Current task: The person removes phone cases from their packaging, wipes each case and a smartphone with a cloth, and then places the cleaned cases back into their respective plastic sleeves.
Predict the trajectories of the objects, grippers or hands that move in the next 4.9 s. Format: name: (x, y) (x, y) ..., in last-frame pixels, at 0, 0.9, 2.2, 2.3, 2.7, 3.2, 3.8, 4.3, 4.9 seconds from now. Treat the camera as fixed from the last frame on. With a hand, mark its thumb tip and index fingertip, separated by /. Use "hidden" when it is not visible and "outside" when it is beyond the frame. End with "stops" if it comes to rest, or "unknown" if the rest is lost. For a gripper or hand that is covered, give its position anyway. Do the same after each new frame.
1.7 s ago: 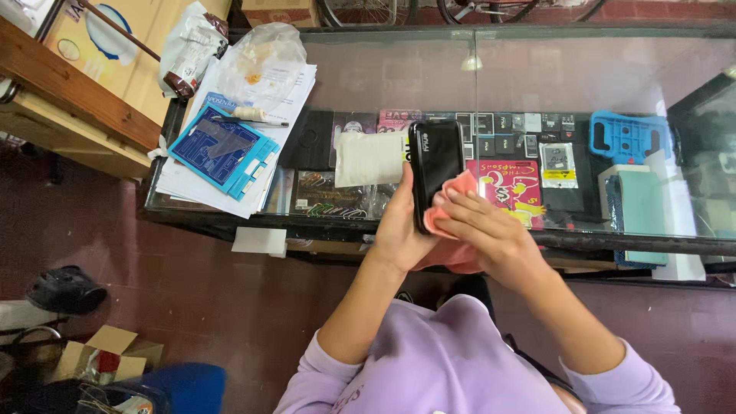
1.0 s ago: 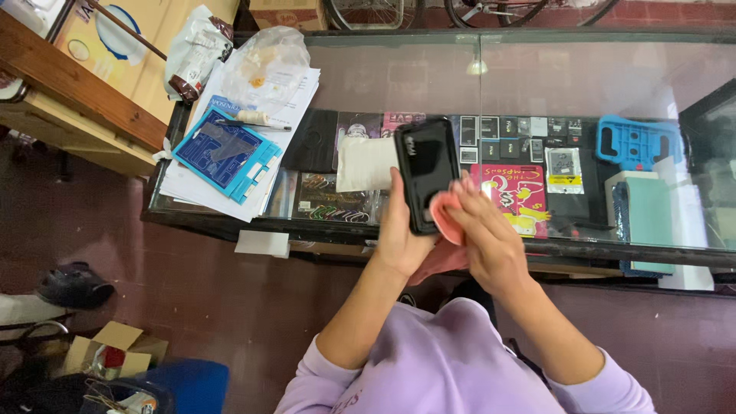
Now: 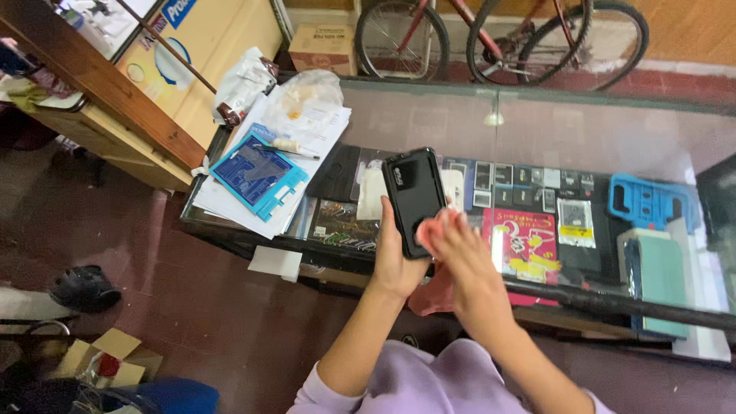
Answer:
smartphone in black case: (416, 202) (413, 213) (406, 215) (398, 218) (400, 222) (412, 217) (424, 216) (455, 269) (451, 252)
coral cleaning cloth: (434, 253) (438, 250) (418, 272) (413, 273) (426, 272) (432, 273) (435, 266) (468, 274) (464, 271)
left hand: (383, 193)/(422, 184) (378, 214)/(418, 215) (365, 217)/(411, 211) (372, 219)/(413, 217) (365, 203)/(421, 222) (409, 228)/(424, 237) (410, 223)/(438, 224) (467, 278)/(451, 234) (450, 275)/(437, 224)
right hand: (464, 258)/(434, 224) (416, 263)/(390, 246) (411, 297)/(399, 278) (408, 302)/(402, 283) (421, 279)/(418, 280) (418, 264)/(412, 253) (443, 272)/(429, 239) (484, 217)/(450, 234) (482, 226)/(455, 211)

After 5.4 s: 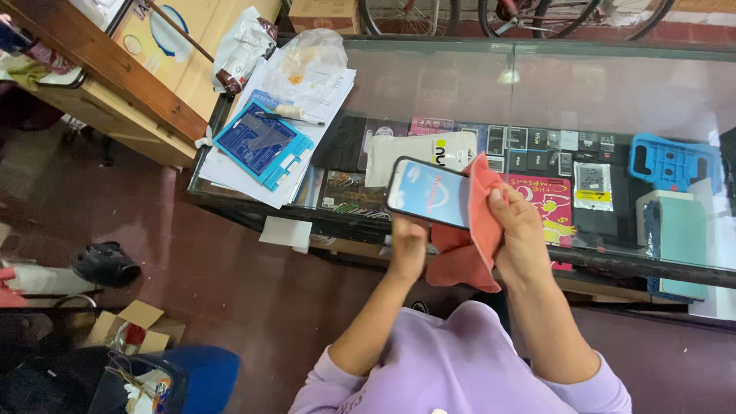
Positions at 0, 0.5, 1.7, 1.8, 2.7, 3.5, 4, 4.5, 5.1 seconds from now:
smartphone in black case: (438, 194) (407, 201) (406, 207) (416, 211) hidden (439, 228) (438, 241) (430, 222) (418, 219)
coral cleaning cloth: (474, 231) (464, 233) (424, 233) (450, 220) (438, 224) (460, 234) (450, 225) (455, 235) (436, 212)
left hand: (448, 246)/(397, 166) (362, 205)/(413, 174) (380, 202)/(418, 175) (387, 202)/(421, 173) (421, 230)/(447, 183) (419, 231)/(451, 196) (425, 226)/(455, 194) (392, 230)/(441, 201) (390, 195)/(431, 174)
right hand: (491, 192)/(482, 182) (482, 187)/(473, 186) (430, 216)/(417, 215) (468, 195)/(456, 185) (441, 210)/(430, 218) (466, 195)/(453, 210) (457, 207)/(445, 223) (457, 202)/(457, 210) (445, 214)/(430, 198)

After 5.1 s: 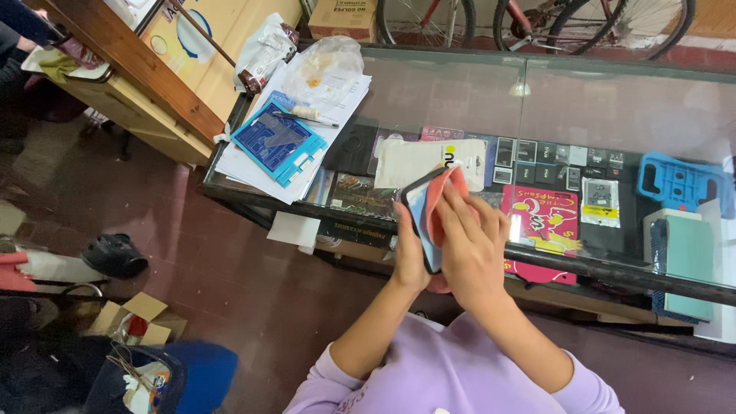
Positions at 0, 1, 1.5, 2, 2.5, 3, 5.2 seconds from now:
smartphone in black case: (425, 220) (430, 214) (433, 216) (411, 202) (413, 197) (415, 200) (669, 168)
coral cleaning cloth: (444, 213) (429, 226) (428, 243) (415, 249) (420, 257) (431, 264) (668, 274)
left hand: (399, 195)/(441, 177) (394, 187)/(438, 187) (400, 186)/(443, 180) (371, 179)/(428, 179) (376, 175)/(430, 170) (371, 180)/(429, 173) (373, 187)/(382, 174)
right hand: (453, 215)/(439, 198) (432, 236)/(418, 234) (434, 206)/(417, 198) (421, 258)/(416, 259) (437, 239)/(419, 241) (455, 236)/(438, 241) (720, 217)/(721, 213)

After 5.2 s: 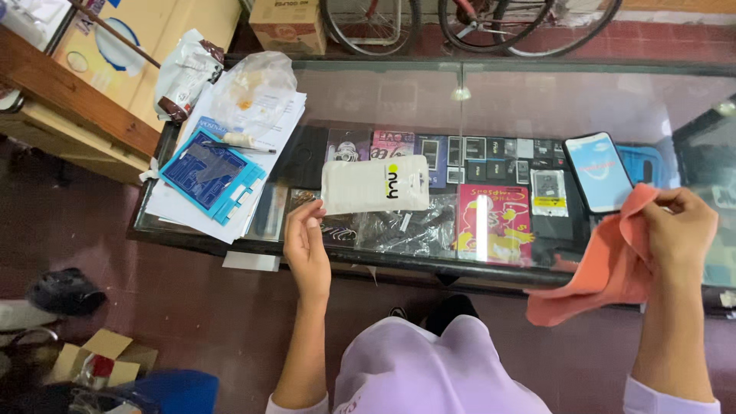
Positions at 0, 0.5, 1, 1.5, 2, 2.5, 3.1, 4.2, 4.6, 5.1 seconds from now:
coral cleaning cloth: (604, 262) (534, 272) (459, 283) (377, 295) (405, 291) (405, 291) (405, 291) (417, 291) (418, 329) (403, 354)
left hand: (309, 220)/(319, 203) (296, 209)/(306, 193) (309, 220)/(318, 203) (326, 224)/(334, 205) (305, 227)/(314, 209) (348, 300)/(368, 296) (324, 323)/(329, 322) (356, 322)/(358, 324) (354, 326)/(359, 329) (354, 344)/(363, 346)

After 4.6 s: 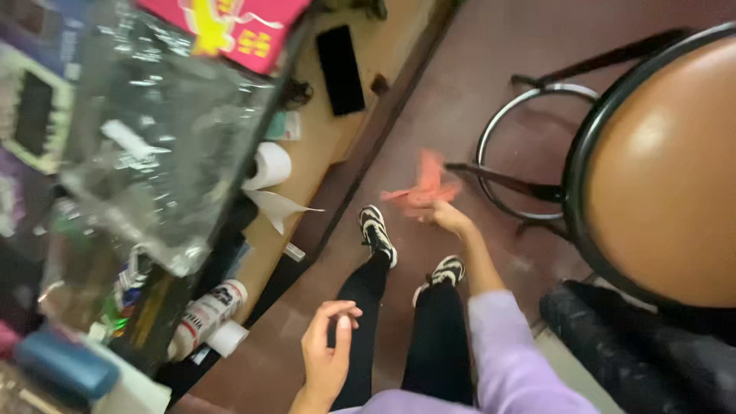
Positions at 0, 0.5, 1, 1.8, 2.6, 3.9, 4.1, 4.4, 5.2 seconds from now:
coral cleaning cloth: (424, 187) (405, 292) outside hidden hidden hidden hidden hidden hidden
left hand: (339, 315)/(350, 306) (338, 371)/(352, 352) (359, 370)/(354, 346) outside outside outside outside outside outside
right hand: (424, 217)/(423, 213) (409, 293)/(399, 275) outside/(426, 325) unknown

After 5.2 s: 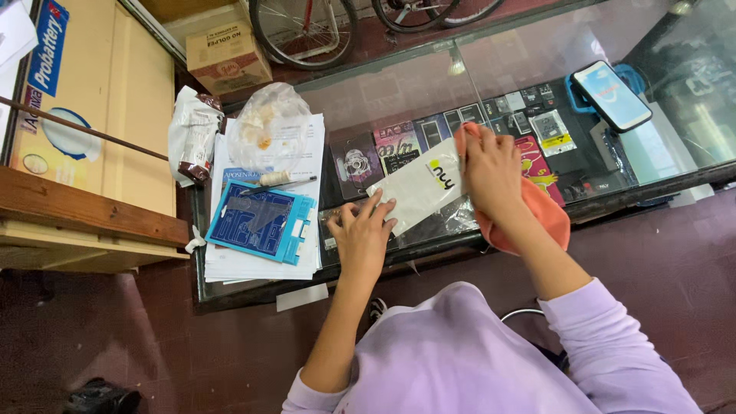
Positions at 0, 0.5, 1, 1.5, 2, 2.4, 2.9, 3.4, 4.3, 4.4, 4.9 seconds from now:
coral cleaning cloth: (517, 201) (479, 226) (555, 199) (550, 202) (483, 216) (450, 226) (459, 219) (462, 219) (480, 226) (486, 225) (472, 234)
white plastic packaging sleeve: (425, 184) (430, 181) (428, 189) (432, 192) (423, 190) (429, 184) (425, 184) (424, 190) (427, 189) (426, 189) (423, 200)
left hand: (394, 220)/(390, 205) (392, 221)/(388, 209) (417, 243)/(392, 209) (390, 188)/(386, 209) (408, 250)/(402, 235) (413, 254)/(404, 242) (413, 255)/(406, 234) (415, 257)/(406, 236) (387, 221)/(377, 204) (392, 224)/(385, 208) (417, 230)/(391, 216)
right hand: (465, 156)/(466, 139) (406, 207)/(395, 191) (552, 168)/(557, 154) (558, 176)/(561, 153) (447, 211)/(429, 198) (388, 215)/(374, 202) (398, 215)/(375, 208) (402, 201)/(382, 193) (419, 229)/(399, 236) (427, 236)/(406, 241) (467, 218)/(456, 199)

